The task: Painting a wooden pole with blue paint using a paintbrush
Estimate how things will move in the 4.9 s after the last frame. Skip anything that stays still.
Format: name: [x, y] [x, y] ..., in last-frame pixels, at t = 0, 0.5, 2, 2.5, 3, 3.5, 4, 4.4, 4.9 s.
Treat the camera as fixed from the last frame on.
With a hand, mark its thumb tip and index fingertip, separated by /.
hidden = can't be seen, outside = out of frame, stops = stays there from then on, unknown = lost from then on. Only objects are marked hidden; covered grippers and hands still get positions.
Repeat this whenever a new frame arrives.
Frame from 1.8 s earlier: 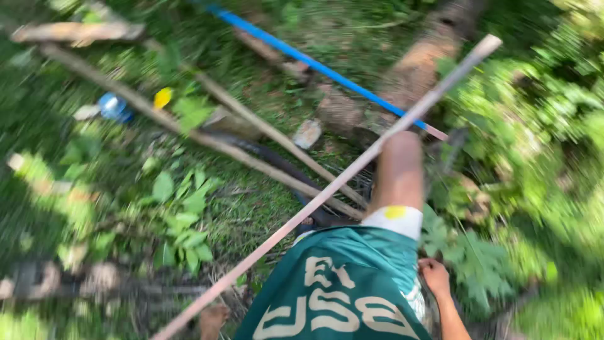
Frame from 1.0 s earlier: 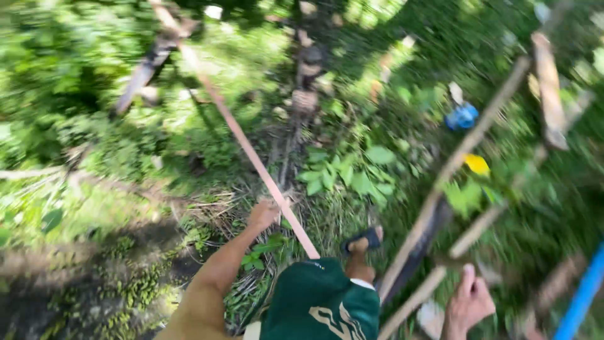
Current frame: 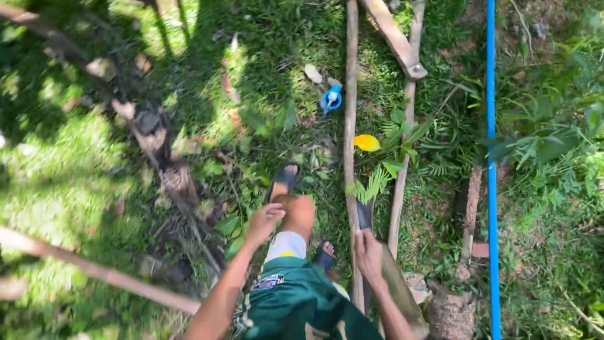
blue paint can: [331, 100] [331, 100] hidden [419, 201] [462, 210] [583, 204] outside outside outside
paintbrush with dark handle: [330, 99] [330, 99] [319, 281] [388, 297] [481, 319] outside outside outside outside
left hand: [284, 214]/[282, 205] [311, 122]/[309, 118] unknown
right hand: [357, 232]/[355, 238] [321, 126]/[322, 133] [300, 287]/[299, 286] unknown

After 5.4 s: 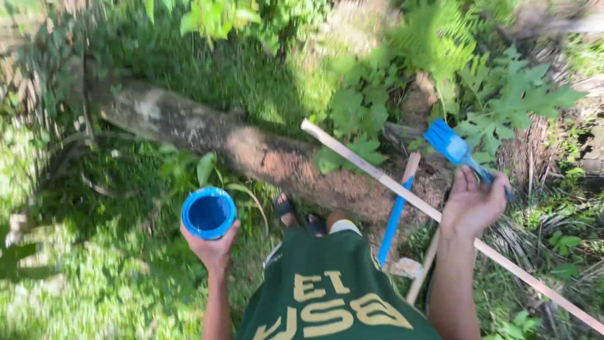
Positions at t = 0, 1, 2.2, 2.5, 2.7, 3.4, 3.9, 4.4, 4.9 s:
blue paint can: [209, 213] [215, 35] outside outside outside outside outside outside outside
paintbrush with dark handle: [466, 159] [459, 92] [392, 89] [385, 52] [379, 52] [353, 67] [327, 100] [348, 93] [354, 41]
left hand: [235, 220]/[186, 210] [240, 57]/[195, 27] outside outside outside outside outside outside outside
right hand: [500, 173]/[493, 170] [481, 109]/[473, 105] [378, 88]/[380, 87] [373, 35]/[373, 43] [366, 35]/[365, 44] [339, 56]/[338, 65] [311, 92]/[311, 95] [331, 82]/[331, 87] [342, 24]/[340, 31]

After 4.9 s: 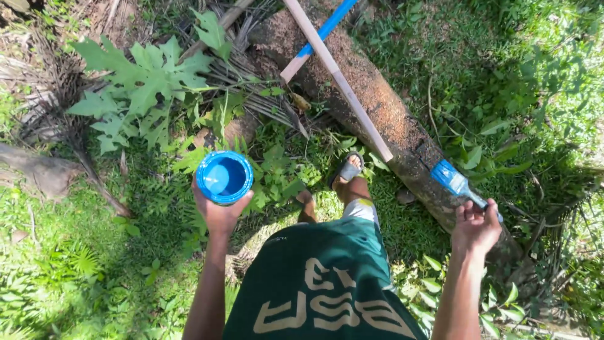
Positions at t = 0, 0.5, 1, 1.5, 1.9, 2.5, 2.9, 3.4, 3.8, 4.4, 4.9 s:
blue paint can: [225, 178] [210, 188] [213, 184] [269, 163] [311, 164] [377, 148] [410, 142] [368, 132] [360, 127] [360, 131] [343, 125]
paintbrush with dark handle: [465, 191] [457, 188] [428, 169] [410, 134] [377, 166] [409, 146] [449, 137] [405, 132] [390, 130] [397, 137] [378, 107]
left hand: [248, 192]/[199, 173] [237, 200]/[185, 180] [242, 196]/[190, 173] [287, 184]/[244, 148] [324, 186]/[292, 141] [388, 164]/[368, 136] [418, 154]/[393, 129] [380, 145]/[353, 121] [368, 139]/[347, 116] [363, 144]/[350, 117] [345, 140]/[333, 115]
right hand: [491, 207]/[489, 203] [483, 199]/[481, 197] [456, 178]/[452, 176] [447, 139]/[444, 138] [414, 168]/[415, 169] [411, 145]/[410, 141] [470, 128]/[467, 128] [426, 119]/[424, 119] [409, 120]/[403, 127] [420, 134]/[415, 136] [391, 102]/[389, 104]

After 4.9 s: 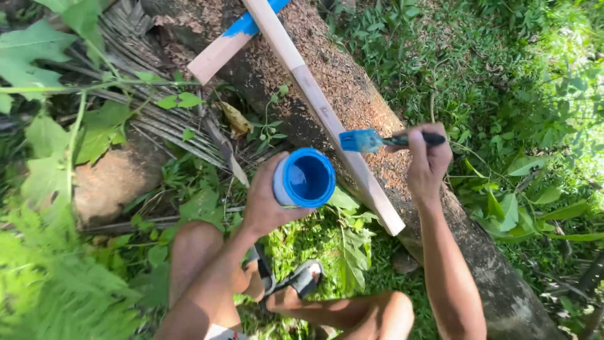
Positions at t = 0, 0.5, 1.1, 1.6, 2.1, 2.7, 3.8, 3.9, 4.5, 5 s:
blue paint can: [305, 179] [279, 160] [262, 167] [268, 154] [278, 155] [285, 158] [302, 197] [308, 209] [307, 229] [313, 243]
paintbrush with dark handle: [385, 141] [407, 212] [360, 124] [407, 205] [391, 194] [425, 256] [455, 264] [442, 257] [457, 258] [455, 249]
left hand: [312, 212]/[283, 156] [293, 188]/[261, 145] [283, 189]/[248, 152] [286, 177]/[247, 135] [294, 178]/[261, 137] [302, 181]/[274, 146] [317, 219]/[294, 183] [321, 232]/[300, 195] [319, 255]/[293, 219] [323, 269]/[301, 224]
right hand: [417, 131]/[410, 135] [424, 203]/[422, 205] [373, 117]/[370, 118] [423, 203]/[419, 200] [398, 184]/[395, 184] [432, 248]/[431, 247] [473, 273]/[473, 272] [456, 267]/[454, 261] [468, 258]/[463, 254] [473, 250]/[468, 246]

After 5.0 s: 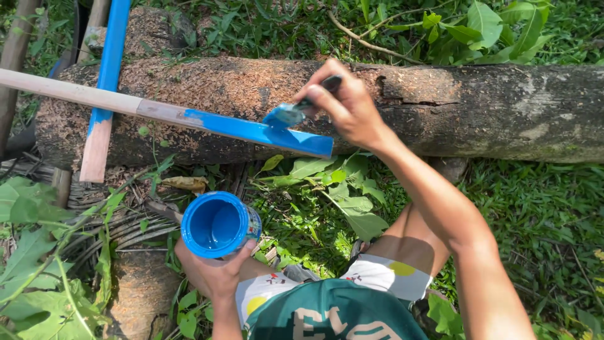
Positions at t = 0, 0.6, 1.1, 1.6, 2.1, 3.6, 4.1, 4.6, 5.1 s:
blue paint can: [219, 226] [211, 241] [205, 246] [197, 246] [199, 248] [226, 223] [223, 226] [219, 232] [213, 233]
paintbrush with dark handle: [301, 107] [261, 104] [228, 103] [236, 105] [151, 89] [171, 126] [114, 132] [111, 130] [145, 126]
left hand: [251, 242]/[194, 218] [240, 256]/[193, 234] [232, 259]/[188, 237] [222, 260]/[180, 238] [221, 262]/[183, 240] [242, 238]/[203, 213] [238, 243]/[201, 216] [236, 246]/[196, 221] [231, 247]/[190, 224]
right hand: [313, 89]/[313, 90] [260, 79]/[267, 84] [230, 80]/[236, 86] [207, 79]/[221, 88] [153, 73]/[158, 77] [152, 113]/[163, 116] [78, 116]/[95, 118] [103, 120]/[112, 119] [115, 118]/[135, 118]

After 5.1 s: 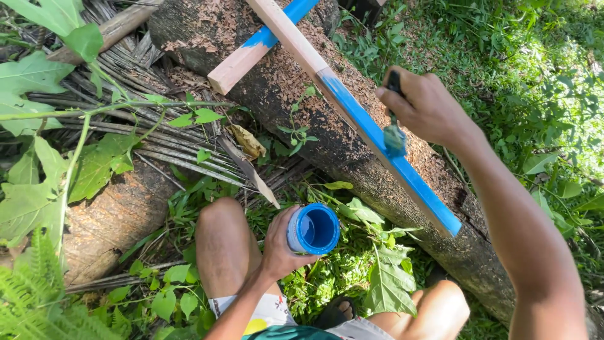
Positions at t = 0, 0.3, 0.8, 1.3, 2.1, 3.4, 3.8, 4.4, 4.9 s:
paintbrush with dark handle: [394, 118] [352, 82] [360, 74] [400, 93] [406, 88] [394, 69] [400, 79] [367, 53] [344, 64]
left hand: [321, 254]/[297, 207] [322, 253]/[299, 205] [326, 252]/[304, 203] [326, 254]/[305, 207] [328, 254]/[307, 208] [327, 255]/[308, 209] [323, 256]/[303, 210] [327, 257]/[305, 208] [329, 257]/[310, 206]
right hand: [378, 92]/[385, 104] [346, 51]/[347, 61] [371, 62]/[368, 68] [401, 53]/[398, 71] [419, 45]/[414, 60] [411, 37]/[401, 47] [415, 37]/[407, 51] [378, 31]/[370, 40] [344, 43]/[345, 54]

